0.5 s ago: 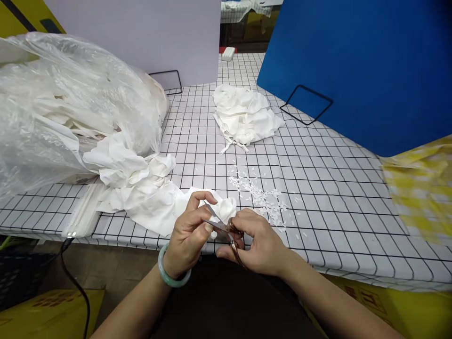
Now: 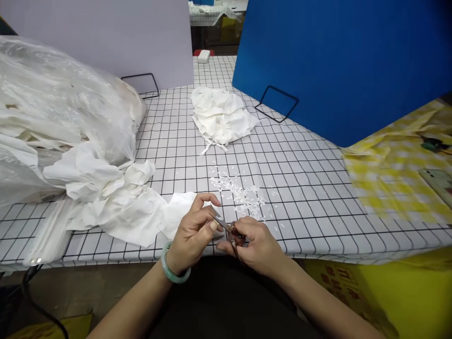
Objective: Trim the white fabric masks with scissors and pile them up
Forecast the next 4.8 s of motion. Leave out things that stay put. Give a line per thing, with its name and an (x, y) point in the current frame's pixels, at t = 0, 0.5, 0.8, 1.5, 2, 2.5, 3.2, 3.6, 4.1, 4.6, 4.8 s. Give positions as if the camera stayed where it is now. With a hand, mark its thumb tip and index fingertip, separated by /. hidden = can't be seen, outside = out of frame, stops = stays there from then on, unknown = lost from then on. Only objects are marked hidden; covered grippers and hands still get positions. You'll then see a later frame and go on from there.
metal scissors: (230, 232) (255, 217) (202, 220) (201, 157) (170, 199) (230, 239) (189, 199) (213, 174) (197, 194) (212, 216) (217, 221)
white fabric mask: (185, 213) (185, 223) (181, 228) (201, 115) hidden hidden hidden hidden hidden hidden hidden
white fabric mask: (138, 217) (138, 217) (138, 217) (138, 217) (123, 220) (172, 246) (158, 223) (170, 208) (170, 223) (166, 214) (167, 211)
left hand: (218, 221)/(223, 235) (146, 232)/(150, 247) (170, 242)/(168, 226) (191, 204)/(199, 196) (139, 224)/(143, 214) (152, 210)/(167, 205) (157, 204)/(161, 206) (182, 214)/(190, 220) (172, 203)/(186, 213) (185, 206)/(198, 218) (193, 211)/(203, 227)
right hand: (216, 242)/(242, 248) (232, 226)/(239, 214) (191, 235)/(200, 227) (190, 161)/(198, 160) (162, 212)/(169, 207) (221, 251)/(224, 246) (174, 203)/(184, 197) (193, 188)/(201, 182) (179, 210)/(187, 206) (199, 239)/(217, 227) (205, 243)/(225, 235)

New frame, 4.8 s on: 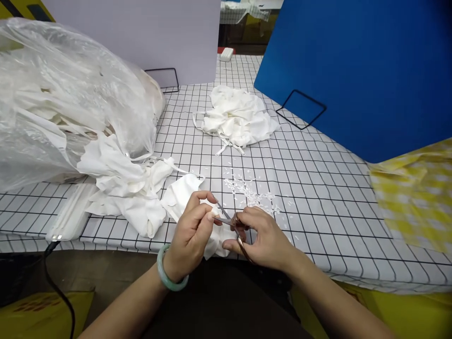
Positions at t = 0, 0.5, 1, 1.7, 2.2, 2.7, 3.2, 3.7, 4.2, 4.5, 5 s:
metal scissors: (232, 223) (232, 225) (234, 225) (263, 217) (258, 204) (221, 171) (218, 205) (227, 220) (227, 221) (229, 222) (249, 226)
white fabric mask: (192, 207) (189, 202) (191, 200) (202, 200) (207, 218) (205, 215) (204, 230) (208, 226) (209, 225) (209, 222) (201, 213)
left hand: (213, 210)/(221, 228) (217, 216)/(226, 230) (220, 217)/(229, 229) (247, 210)/(251, 225) (198, 172)/(203, 172) (186, 199)/(189, 208) (194, 195)/(205, 209) (210, 209)/(216, 227) (213, 212)/(219, 228) (215, 214)/(223, 228) (244, 215)/(244, 230)
right hand: (219, 243)/(239, 238) (219, 243)/(243, 241) (220, 240)/(245, 241) (251, 228)/(265, 237) (236, 208)/(242, 208) (199, 185)/(204, 177) (195, 223)/(203, 215) (213, 239)/(237, 236) (213, 238)/(241, 238) (215, 239)/(243, 239) (238, 230)/(262, 244)

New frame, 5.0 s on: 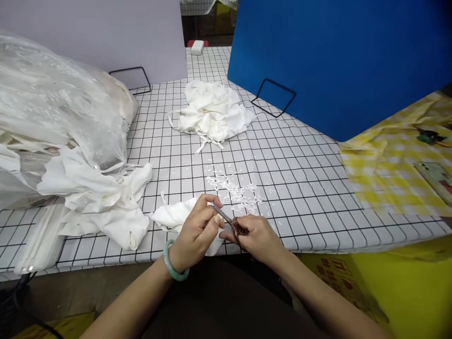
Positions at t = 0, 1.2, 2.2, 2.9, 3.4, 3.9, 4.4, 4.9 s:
metal scissors: (231, 223) (167, 159) (207, 256) (208, 229) (165, 226) (190, 189) (183, 209) (205, 226)
white fabric mask: (180, 218) (193, 112) hidden hidden hidden hidden hidden hidden
white fabric mask: (120, 224) (120, 224) (162, 233) (142, 221) (166, 239) (161, 215) (161, 223) (150, 221)
left hand: (220, 215)/(223, 229) (177, 203)/(184, 202) (128, 201)/(128, 196) (164, 203)/(177, 210) (174, 261)/(175, 278) (156, 244)/(169, 251) (146, 235)/(168, 245) (178, 221)/(189, 238)
right hand: (219, 230)/(245, 239) (166, 165)/(168, 159) (196, 261)/(204, 254) (172, 258)/(187, 245) (175, 245)/(168, 239) (173, 202)/(177, 195) (166, 227)/(177, 216) (196, 251)/(216, 239)

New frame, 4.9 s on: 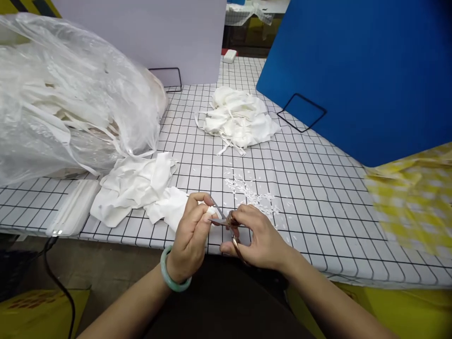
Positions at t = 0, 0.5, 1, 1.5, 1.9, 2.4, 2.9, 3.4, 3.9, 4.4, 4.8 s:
metal scissors: (227, 222) (232, 223) (236, 223) (278, 222) (261, 212) (251, 157) (243, 253) (224, 197) (216, 183) (222, 227) (223, 230)
white fabric mask: (177, 207) (182, 206) (184, 205) (195, 212) (192, 223) (193, 214) (194, 217) (193, 220) (194, 219) (189, 219) (189, 215)
left hand: (207, 211)/(215, 229) (215, 216)/(227, 233) (225, 215)/(234, 231) (258, 227)/(264, 243) (176, 209)/(180, 213) (185, 213)/(196, 211) (195, 195)/(202, 206) (194, 221)/(201, 215) (188, 223)/(201, 229) (199, 216)/(210, 226) (207, 221)/(211, 234)
right hand: (218, 244)/(236, 236) (222, 243)/(244, 240) (228, 236)/(252, 241) (252, 238)/(252, 223) (228, 222)/(237, 221) (212, 185)/(228, 176) (195, 258)/(206, 252) (207, 214)/(217, 205) (191, 208)/(204, 198) (211, 248)/(229, 239) (211, 252)/(236, 247)

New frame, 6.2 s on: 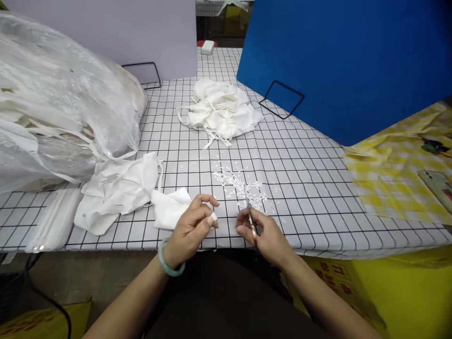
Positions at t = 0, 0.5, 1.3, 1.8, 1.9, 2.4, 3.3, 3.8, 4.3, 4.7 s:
metal scissors: (251, 220) (201, 212) (151, 151) (217, 227) (220, 218) (217, 218) (192, 174) (195, 201) (209, 220) (210, 219)
white fabric mask: (173, 208) (173, 218) (209, 109) hidden hidden hidden hidden hidden hidden hidden
white fabric mask: (127, 188) (127, 188) (128, 190) (167, 204) (161, 201) (159, 203) (158, 208) (151, 207) stops
left hand: (209, 218)/(212, 231) (170, 208)/(171, 216) (170, 203)/(179, 197) (143, 198)/(149, 200) (163, 210)/(165, 219) (182, 210)/(194, 224) (168, 220)/(183, 229) (172, 203)/(186, 218) (187, 211)/(194, 233) (190, 213)/(199, 229)
right hand: (233, 229)/(243, 226) (189, 215)/(191, 213) (149, 161)/(155, 155) (197, 236)/(208, 231) (195, 239)/(208, 234) (186, 239)/(200, 233) (178, 201)/(182, 192) (179, 222)/(190, 213) (201, 242)/(225, 232) (200, 239)/(225, 233)

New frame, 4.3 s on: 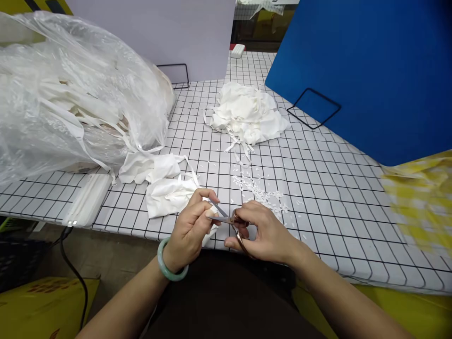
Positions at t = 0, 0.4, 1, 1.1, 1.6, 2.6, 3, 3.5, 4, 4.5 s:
metal scissors: (230, 220) (231, 220) (239, 221) (245, 222) (285, 220) (210, 196) (219, 211) (217, 187) (217, 145) (227, 183)
white fabric mask: (175, 199) (176, 197) (183, 196) (187, 196) (199, 208) (181, 209) (188, 214) (185, 213) (186, 211) (182, 222)
left hand: (212, 208)/(216, 231) (215, 211)/(222, 228) (228, 211)/(233, 228) (235, 210)/(240, 227) (208, 193)/(212, 199) (112, 152)/(114, 151) (186, 183)/(183, 184) (169, 167)/(173, 166) (179, 197)/(187, 202) (193, 203)/(201, 207)
right hand: (221, 241)/(245, 235) (220, 238)/(245, 236) (229, 233)/(257, 238) (235, 232)/(263, 238) (264, 221)/(268, 219) (205, 204)/(209, 200) (212, 212)/(215, 210) (207, 191)/(210, 191) (193, 164)/(203, 161) (195, 202)/(195, 196)

